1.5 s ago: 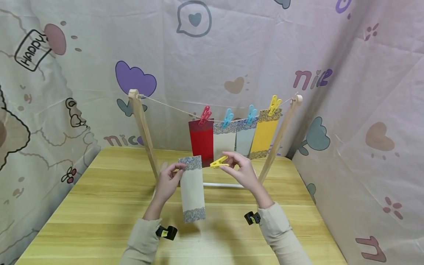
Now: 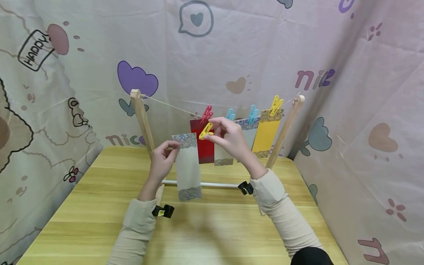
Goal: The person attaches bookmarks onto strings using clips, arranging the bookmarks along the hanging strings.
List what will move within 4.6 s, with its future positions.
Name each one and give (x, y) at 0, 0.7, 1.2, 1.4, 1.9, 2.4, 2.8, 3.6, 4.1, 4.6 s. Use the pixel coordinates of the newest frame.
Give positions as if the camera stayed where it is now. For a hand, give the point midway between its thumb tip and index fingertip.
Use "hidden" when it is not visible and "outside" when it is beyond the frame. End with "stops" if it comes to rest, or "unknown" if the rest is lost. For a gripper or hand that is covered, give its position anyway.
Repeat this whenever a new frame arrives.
cream bookmark with patterned ends: (187, 167) (177, 158) (174, 151) (173, 149) (172, 147) (172, 146) (172, 145) stops
yellow plastic clothespin: (206, 132) (197, 118) (192, 106) (188, 102) (181, 95) (178, 98) (176, 100) (178, 106) stops
left hand: (174, 147) (164, 135) (159, 129) (158, 127) (159, 124) (160, 122) (160, 121) (159, 119) (159, 119) (153, 125)
right hand: (202, 130) (191, 115) (186, 104) (182, 101) (174, 90) (172, 90) (170, 92) (169, 98) (168, 96) (176, 94)

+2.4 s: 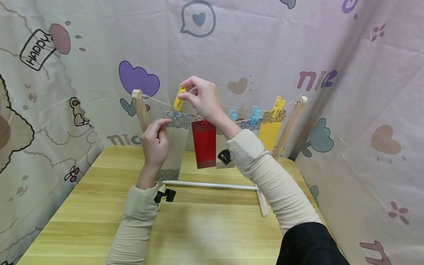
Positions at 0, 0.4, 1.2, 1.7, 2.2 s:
yellow plastic clothespin: (180, 99) (178, 100) (179, 106) stops
right hand: (173, 90) (172, 92) (170, 98) (170, 96) (177, 94)

